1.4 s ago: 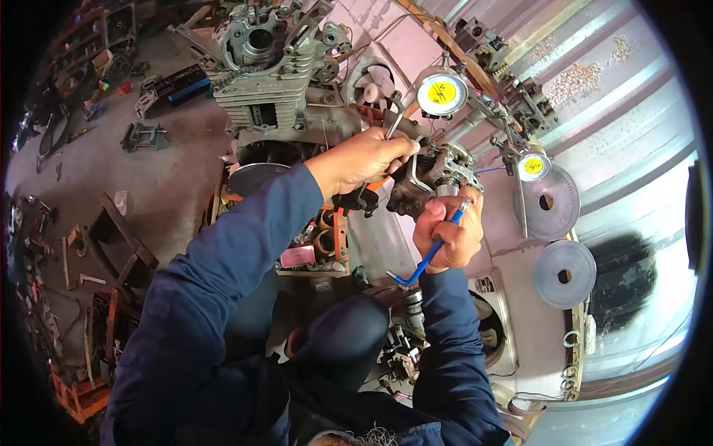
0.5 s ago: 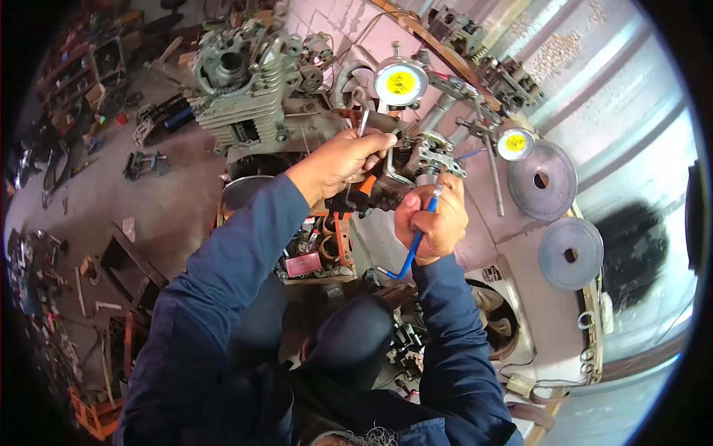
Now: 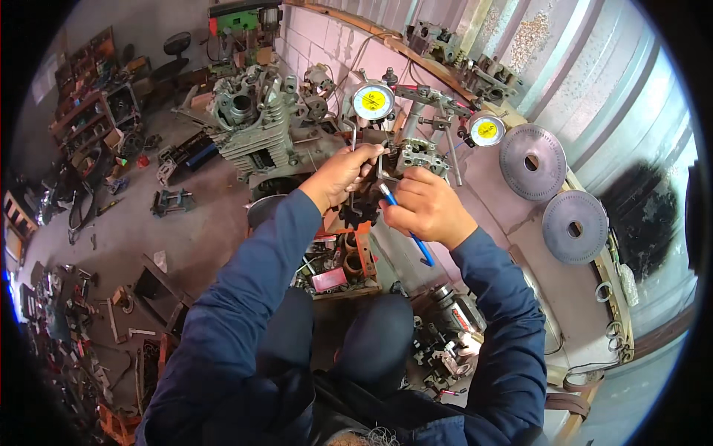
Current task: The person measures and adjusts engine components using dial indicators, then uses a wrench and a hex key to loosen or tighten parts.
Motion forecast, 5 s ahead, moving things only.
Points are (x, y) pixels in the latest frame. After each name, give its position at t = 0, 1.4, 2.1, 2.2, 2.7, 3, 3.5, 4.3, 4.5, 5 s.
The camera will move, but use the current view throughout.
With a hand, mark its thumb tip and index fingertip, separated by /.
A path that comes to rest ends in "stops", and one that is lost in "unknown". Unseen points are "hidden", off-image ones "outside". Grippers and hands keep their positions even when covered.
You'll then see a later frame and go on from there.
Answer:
blue L-shaped hex key: (410, 229) (410, 232) (405, 235) (407, 233) (396, 311) (419, 305) (470, 173) (464, 157) (457, 154) (453, 151)
silver offset ring wrench: (353, 167) (349, 165) (347, 162) (342, 164) (320, 250) (350, 263) (383, 207) (410, 188) (400, 200) (373, 216)
left hand: (378, 145)/(376, 159) (374, 144)/(366, 157) (365, 141)/(357, 154) (357, 139)/(350, 154) (336, 247)/(342, 248) (369, 255)/(375, 255) (409, 204)/(415, 179) (431, 207)/(441, 137) (424, 213)/(425, 151) (391, 208)/(400, 179)
right hand: (390, 213)/(404, 218) (398, 199)/(427, 210) (405, 212)/(418, 204) (400, 218)/(407, 208) (384, 262)/(392, 225) (389, 271)/(384, 256) (457, 169)/(446, 166) (449, 158)/(440, 165) (441, 154)/(431, 160) (437, 149)/(424, 155)

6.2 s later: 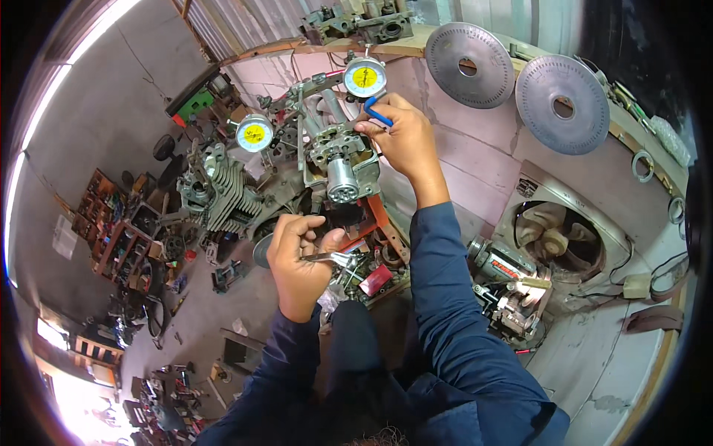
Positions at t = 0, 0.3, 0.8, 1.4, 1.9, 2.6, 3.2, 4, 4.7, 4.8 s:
blue L-shaped hex key: (378, 115) (375, 123) (376, 133) (384, 123) (381, 128) (379, 132) (386, 120) (371, 128) (373, 132) (380, 131)
silver offset ring wrench: (310, 258) (331, 281) (363, 339) (362, 347) stops
left hand: (337, 232)/(320, 223) (356, 263)/(342, 251) (380, 336)/(376, 331) (371, 332)/(377, 336) stops
right hand: (360, 127)/(365, 116) (375, 127)/(367, 117) (382, 127)/(373, 115) (389, 125)/(378, 110) (384, 123)/(379, 110) (394, 112)/(385, 106) (400, 109)/(381, 106) (387, 114)/(370, 110) stops

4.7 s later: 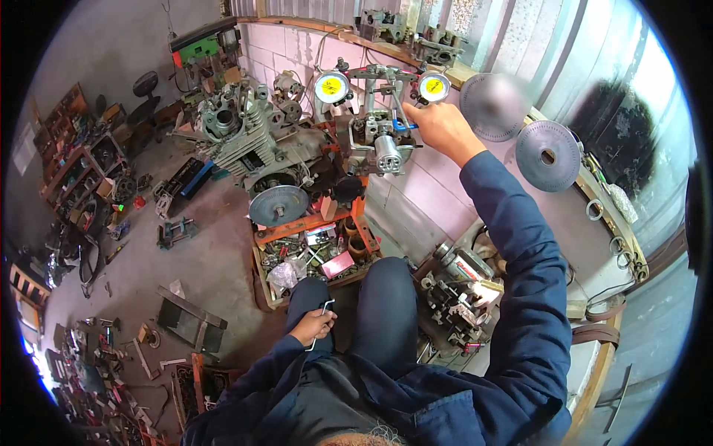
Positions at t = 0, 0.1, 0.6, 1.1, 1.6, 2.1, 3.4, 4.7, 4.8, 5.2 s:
blue L-shaped hex key: (405, 127) (411, 129) (406, 126) (408, 129) (410, 129) (406, 129) (395, 130) (423, 136) (421, 136) (445, 129)
silver offset ring wrench: (319, 324) (319, 324) (318, 325) (319, 325) (319, 323) (319, 323) (320, 291) (359, 181) stops
left hand: (330, 312)/(335, 318) (331, 312)/(335, 318) (331, 312)/(335, 318) (331, 313)/(334, 318) (330, 313)/(335, 319) (330, 312)/(335, 318) (331, 294)/(328, 297) (374, 171)/(379, 146) (375, 172)/(377, 146) (379, 174)/(375, 146)
right hand: (421, 120)/(409, 110) (423, 120)/(410, 110) (422, 119)/(409, 111) (419, 120)/(410, 111) (421, 121)/(408, 111) (421, 122)/(404, 110) (413, 124)/(408, 112) (405, 122)/(399, 130) (404, 122)/(398, 131) (438, 131)/(434, 135)

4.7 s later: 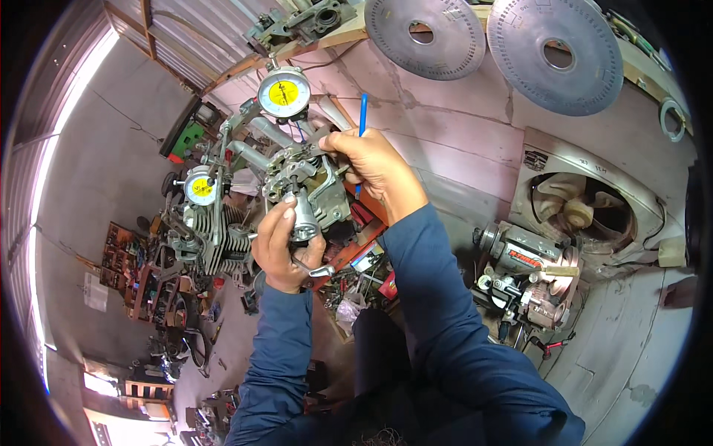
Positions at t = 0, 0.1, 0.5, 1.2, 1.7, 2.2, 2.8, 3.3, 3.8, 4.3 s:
blue L-shaped hex key: (361, 136) (358, 138) (387, 105) (323, 112) (323, 116) (309, 125) (353, 170) (392, 119) (365, 152) (370, 160)
silver offset ring wrench: (294, 259) (291, 260) (293, 256) (301, 252) (301, 250) (303, 248) (304, 244) (298, 243) (297, 253) (297, 254)
left hand: (317, 227)/(289, 209) (321, 225)/(287, 211) (328, 223)/(286, 212) (338, 218)/(295, 209) (334, 220)/(306, 201) (334, 221)/(307, 200) (336, 219)/(307, 198) (337, 215)/(298, 204) (327, 218)/(293, 206) (331, 217)/(291, 209)
right hand: (325, 139)/(327, 152) (322, 140)/(326, 154) (374, 118)/(382, 119) (335, 111)/(337, 105) (328, 115)/(332, 106) (320, 132)/(343, 126) (301, 135)/(319, 151) (350, 117)/(375, 128) (331, 141)/(342, 149) (336, 131)/(343, 147)

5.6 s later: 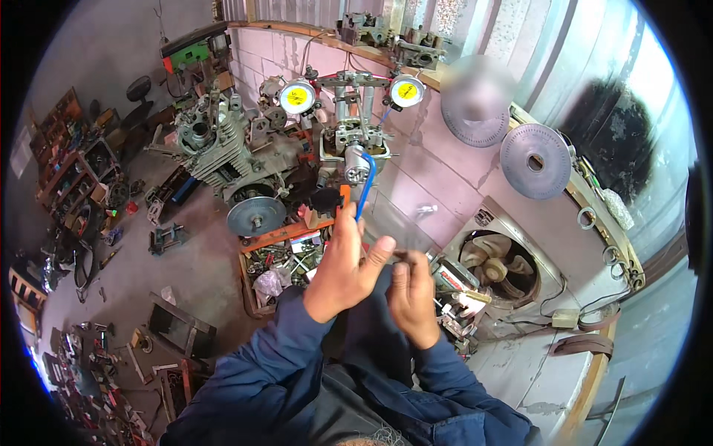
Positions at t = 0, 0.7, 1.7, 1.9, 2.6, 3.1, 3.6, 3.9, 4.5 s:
blue L-shaped hex key: (364, 195) (362, 117) (370, 118) (372, 119) (364, 118) (369, 117) stops
silver offset ring wrench: (399, 254) (427, 160) (403, 158) (400, 162) (419, 159) (432, 151) (435, 149) (429, 142) (421, 122)
left hand: (382, 233)/(367, 207) (345, 125)/(336, 123) (355, 121)/(340, 125) (358, 123)/(344, 129) (353, 119)/(342, 123) (353, 121)/(345, 123) (361, 123)/(349, 126) (362, 128)/(350, 129) (355, 125)/(347, 124)
right hand: (396, 265)/(398, 249) (416, 142)/(414, 158) (397, 134)/(384, 146) (393, 134)/(380, 147) (410, 136)/(399, 141) (414, 133)/(399, 144) (420, 127)/(413, 143) (418, 131)/(417, 147) (430, 130)/(429, 128)

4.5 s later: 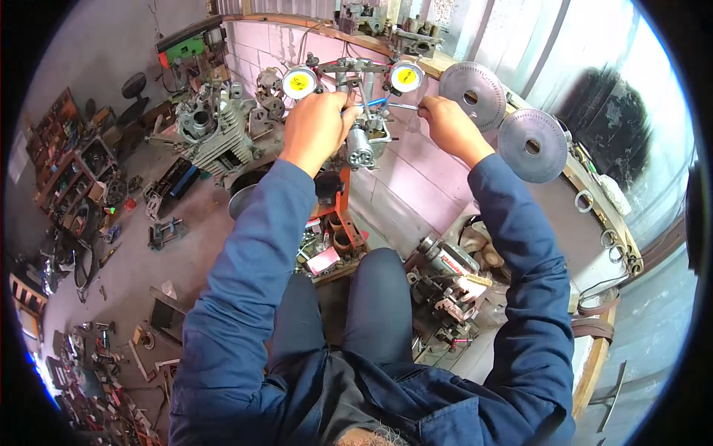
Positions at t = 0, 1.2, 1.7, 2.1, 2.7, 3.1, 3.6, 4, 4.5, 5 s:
blue L-shaped hex key: (371, 103) (366, 103) (367, 100) (372, 99) (387, 117) (362, 158) (384, 129) (379, 109) (378, 97) (375, 102)
silver offset ring wrench: (417, 108) (407, 107) (390, 114) (406, 108) (438, 119) (424, 128) (399, 143) hidden hidden hidden
left hand: (353, 110)/(345, 110) (356, 107)/(342, 108) (359, 109)/(341, 113) (364, 108)/(346, 114) (370, 130)/(360, 127) (355, 175)/(340, 172) (374, 112)/(379, 104) (366, 105)/(367, 100) (369, 107)/(357, 94) (369, 107)/(356, 94)
right hand: (426, 115)/(425, 113) (408, 110)/(414, 110) (400, 126)/(402, 131) (421, 114)/(415, 112) (420, 106)/(424, 100) (407, 119)/(411, 114) (392, 109)/(384, 124) (370, 111)/(364, 112) (368, 108)/(361, 113) (366, 107)/(359, 112)

